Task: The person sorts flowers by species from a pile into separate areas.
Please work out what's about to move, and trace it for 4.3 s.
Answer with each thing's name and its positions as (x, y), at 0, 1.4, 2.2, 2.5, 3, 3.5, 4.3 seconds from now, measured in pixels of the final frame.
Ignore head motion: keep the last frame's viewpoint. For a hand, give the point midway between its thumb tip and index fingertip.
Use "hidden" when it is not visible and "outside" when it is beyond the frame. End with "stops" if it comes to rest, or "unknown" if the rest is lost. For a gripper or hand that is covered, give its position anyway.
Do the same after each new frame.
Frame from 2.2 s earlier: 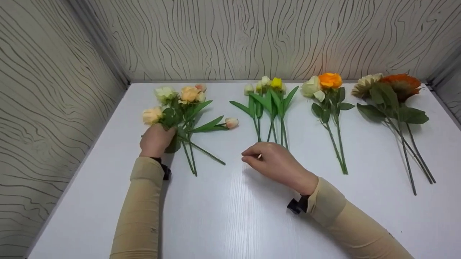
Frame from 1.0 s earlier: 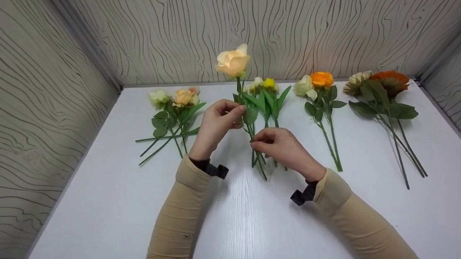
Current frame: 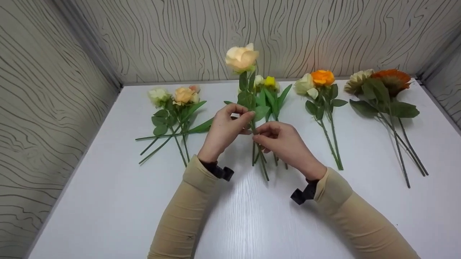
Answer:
peach rose: (251, 108) (330, 111) (330, 107) stops
large peach rose: (181, 123) (181, 123) (181, 123) (181, 123) (181, 123) (183, 125) (243, 96)
left hand: (257, 120) (311, 178) (254, 147) (189, 132) (187, 147) (189, 143) (245, 115)
right hand: (259, 142) (339, 135) (323, 126) (276, 145) (237, 170) (242, 165) (268, 147)

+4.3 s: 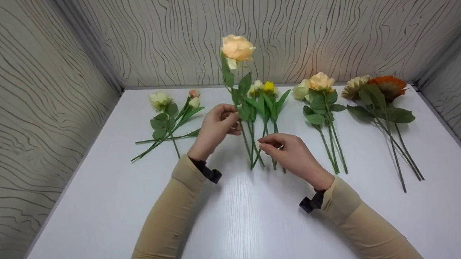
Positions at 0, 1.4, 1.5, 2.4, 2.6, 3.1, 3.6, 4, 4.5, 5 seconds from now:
large peach rose: (241, 101) (266, 104) (273, 103) (322, 117) stops
left hand: (243, 119) (264, 120) (270, 125) unknown
right hand: (266, 151) (276, 145) (285, 140) (331, 148) (332, 149) (331, 145) (300, 144) (244, 167) (236, 171) (239, 169)

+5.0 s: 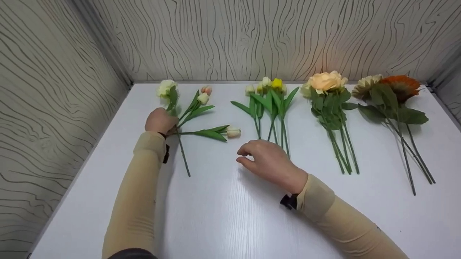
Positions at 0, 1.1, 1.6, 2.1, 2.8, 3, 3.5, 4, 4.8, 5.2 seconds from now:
pale green-white rose: (174, 119) (270, 102) (270, 102) (271, 102) (348, 103) (346, 104) (341, 110) (345, 113) (344, 114) (351, 109)
left hand: (180, 129) (277, 121) (277, 122) (280, 122) (321, 183) (320, 183) (318, 184) (317, 186) stops
right hand: (244, 164) (276, 152) (279, 147) (284, 143) (353, 132) (353, 135) (349, 142) (348, 142) (349, 142) (354, 137)

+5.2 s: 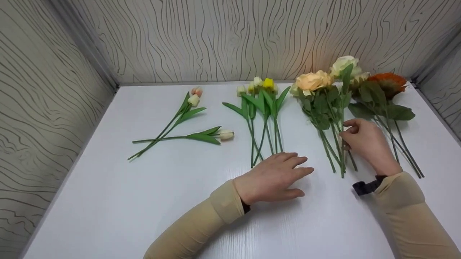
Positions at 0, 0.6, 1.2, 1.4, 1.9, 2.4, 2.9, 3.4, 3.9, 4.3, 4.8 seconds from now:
pale green-white rose: (342, 108) (330, 109) stops
cream and pink tulip: (189, 137) (189, 137) (189, 137) (189, 137) (187, 136) (192, 133) (253, 100) (258, 99) (246, 106) (246, 110) (249, 116)
left hand: (313, 188) (312, 189) (243, 149) (197, 140) (184, 145) (191, 141) (257, 118) (263, 121) (254, 120) (251, 120) (254, 125)
right hand: (345, 135) (338, 137) (308, 142) (277, 158) (234, 183) (251, 166) (261, 149) (263, 152) (267, 149) (273, 145) (272, 146)

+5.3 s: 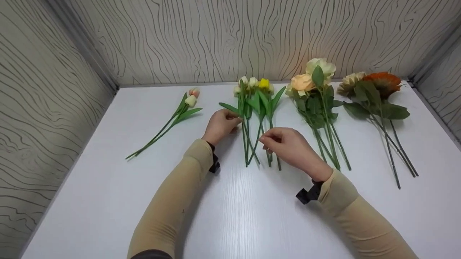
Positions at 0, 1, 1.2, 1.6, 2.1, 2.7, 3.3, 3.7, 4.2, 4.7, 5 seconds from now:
white tulip: (170, 127) (170, 127) (166, 130) (175, 129) (241, 101) (262, 93) (258, 97) (238, 106) (246, 112) stops
left hand: (245, 125) (166, 141) (166, 139) (179, 141) (248, 119) (269, 118) (267, 119) (246, 118) (253, 118) (250, 120) (250, 120)
right hand: (265, 147) (229, 175) (232, 171) (241, 163) (270, 147) (271, 151) (268, 152) (271, 146) stops

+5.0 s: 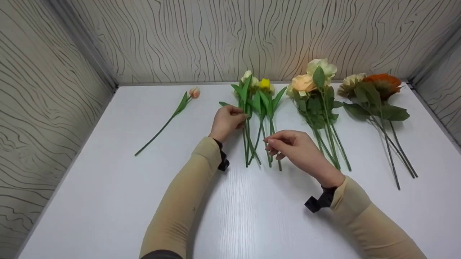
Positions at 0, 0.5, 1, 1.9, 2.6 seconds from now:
pink tulip: (170, 119) (170, 119) (161, 125) (207, 98) (243, 91)
left hand: (251, 120) (199, 123) (170, 133) (223, 115) (258, 115)
right hand: (273, 149) (266, 154) (232, 162) (258, 148) (259, 153)

